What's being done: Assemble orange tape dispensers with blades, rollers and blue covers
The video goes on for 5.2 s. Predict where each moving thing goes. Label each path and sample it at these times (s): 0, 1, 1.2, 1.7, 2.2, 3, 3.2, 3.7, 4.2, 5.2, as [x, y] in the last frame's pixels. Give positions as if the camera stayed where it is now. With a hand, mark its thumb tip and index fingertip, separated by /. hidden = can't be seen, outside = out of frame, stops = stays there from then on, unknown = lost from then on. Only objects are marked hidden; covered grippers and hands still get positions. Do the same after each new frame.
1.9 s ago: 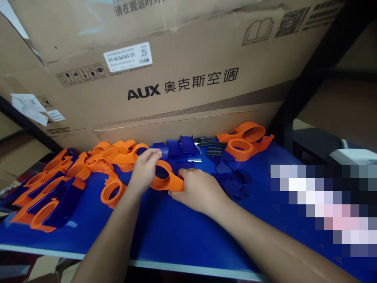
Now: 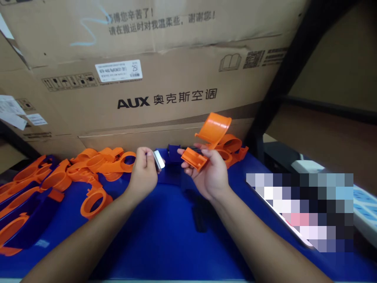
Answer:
orange tape dispenser body: [209, 140] [180, 157] [182, 155] [181, 158] [183, 155] [184, 155] stops
serrated metal blade: [158, 160] [155, 177] [155, 177] [156, 175] [155, 177] [153, 182] [156, 182] hidden hidden [160, 188]
left hand: [153, 149]/[155, 153] [154, 175]/[150, 169] [154, 174]/[148, 169] [155, 174]/[152, 165] [157, 185]/[161, 183] [159, 185]/[165, 184] [159, 186]/[166, 185] [159, 187]/[168, 189] [156, 186]/[166, 190] [164, 189]/[164, 189]
right hand: [200, 149]/[197, 144] [177, 158]/[170, 161] [180, 159]/[174, 162] [179, 161]/[174, 163] [181, 158]/[177, 161] [181, 158]/[177, 161] [180, 159]/[177, 161] [179, 161]/[180, 160] [178, 164]/[180, 162] [179, 166]/[180, 163]

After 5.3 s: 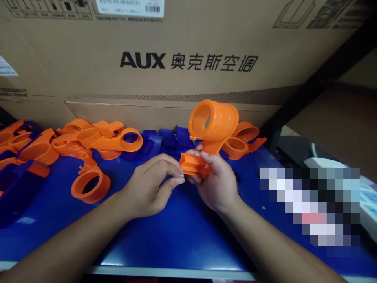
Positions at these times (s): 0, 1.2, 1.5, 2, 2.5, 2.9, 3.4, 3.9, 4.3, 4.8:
serrated metal blade: [178, 177] [190, 173] [184, 168] [176, 162] [178, 159] [178, 158] [176, 159] [178, 161] stops
left hand: [179, 176]/[179, 179] [175, 170]/[180, 174] [164, 164]/[175, 171] [166, 156]/[167, 150] [169, 153]/[170, 150] [178, 165]/[174, 150] [172, 162]/[169, 163] [169, 167]/[177, 165] [172, 170]/[179, 168] [173, 168]/[179, 168]
right hand: [200, 151]/[199, 147] [204, 145]/[200, 146] [209, 144]/[202, 144] [209, 143]/[202, 144] [209, 143]/[202, 144] [212, 141]/[206, 143] [210, 142]/[204, 145] [208, 143]/[203, 145] [207, 142]/[203, 144] [203, 147]/[203, 144]

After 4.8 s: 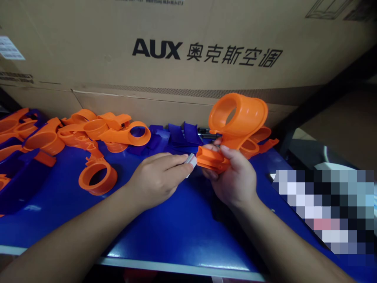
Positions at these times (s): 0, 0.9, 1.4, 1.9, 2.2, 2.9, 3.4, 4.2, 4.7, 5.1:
orange tape dispenser body: [233, 133] [220, 139] [221, 139] [227, 136] [230, 134] [229, 135] [230, 135] [226, 137] [230, 136] [230, 136]
serrated metal blade: [190, 161] hidden hidden [194, 167] [193, 167] [192, 167] [190, 164] [194, 169] stops
left hand: [186, 165]/[192, 165] [185, 180]/[194, 174] [184, 168]/[191, 167] [187, 165]/[193, 164] [187, 162]/[189, 164] [186, 164]/[192, 166] [186, 163]/[192, 165] [187, 166]/[193, 171] stops
right hand: [219, 145]/[217, 142] [215, 148]/[206, 146] [217, 146]/[214, 148] [217, 145]/[215, 144] [218, 145]/[215, 143] [216, 146]/[215, 144] [217, 146]/[215, 143] [218, 147]/[214, 145] [220, 146]/[216, 145] [222, 144]/[217, 145]

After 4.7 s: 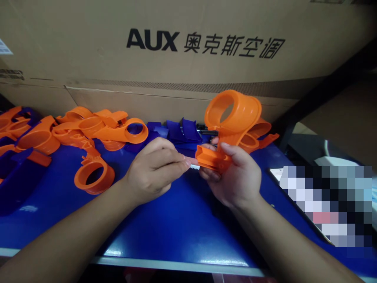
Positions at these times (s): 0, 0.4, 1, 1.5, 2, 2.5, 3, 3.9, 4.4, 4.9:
orange tape dispenser body: [230, 130] [230, 131] [225, 132] [225, 132] [221, 134] [227, 136] [231, 134] [248, 124] [323, 111] [280, 114]
serrated metal blade: [192, 164] [191, 165] [190, 165] [191, 169] [190, 165] [196, 171] [202, 159] [215, 157] [258, 135] [236, 143]
left hand: [187, 163]/[192, 167] [188, 163]/[192, 167] [185, 162]/[191, 167] [181, 159]/[192, 167] [182, 156]/[190, 162] [186, 165]/[195, 172] [197, 176]/[201, 146] [194, 179]/[202, 139] [214, 141]/[212, 141] [193, 140]/[200, 134]
right hand: [220, 142]/[215, 141] [221, 140]/[216, 140] [217, 143]/[212, 141] [216, 144]/[213, 143] [213, 144]/[212, 146] [214, 144]/[213, 147] [224, 137]/[219, 143] [241, 126]/[232, 134] [297, 117]/[291, 122] [265, 120]/[252, 127]

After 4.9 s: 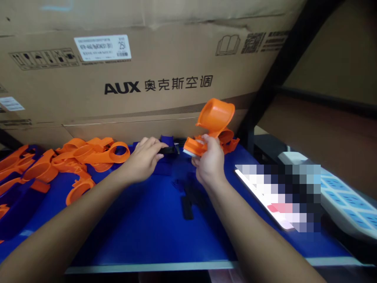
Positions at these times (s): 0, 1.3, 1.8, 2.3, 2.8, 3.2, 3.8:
orange tape dispenser body: [211, 128] [165, 151] [165, 153] [164, 154] [162, 155] [167, 151] [164, 153]
serrated metal blade: [189, 153] hidden hidden hidden hidden [159, 183] hidden
left hand: [162, 154]/[168, 148] [158, 181]/[166, 174] [159, 185]/[169, 177] [160, 183]/[164, 167] [160, 187]/[168, 184] [153, 175]/[155, 164] [154, 178]/[160, 178]
right hand: [201, 134]/[200, 139] [164, 154]/[163, 162] [164, 156]/[163, 165] unknown

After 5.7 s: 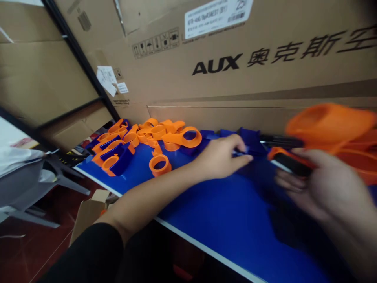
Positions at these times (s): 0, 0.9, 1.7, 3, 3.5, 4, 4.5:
orange tape dispenser body: hidden [277, 146] [281, 147] [289, 144] [300, 144] [310, 145] [282, 151]
black roller: hidden [267, 177] [266, 180] [266, 182] [266, 182] [270, 184] [268, 192]
small blue cover: hidden [233, 160] [239, 164] [249, 171] [249, 169] [251, 174] [253, 185]
left hand: [257, 158]/[245, 154] [238, 161]/[239, 146] [240, 164]/[247, 154] [251, 177]/[267, 163] [250, 177]/[260, 156] [252, 180]/[262, 165] [259, 191]/[258, 174]

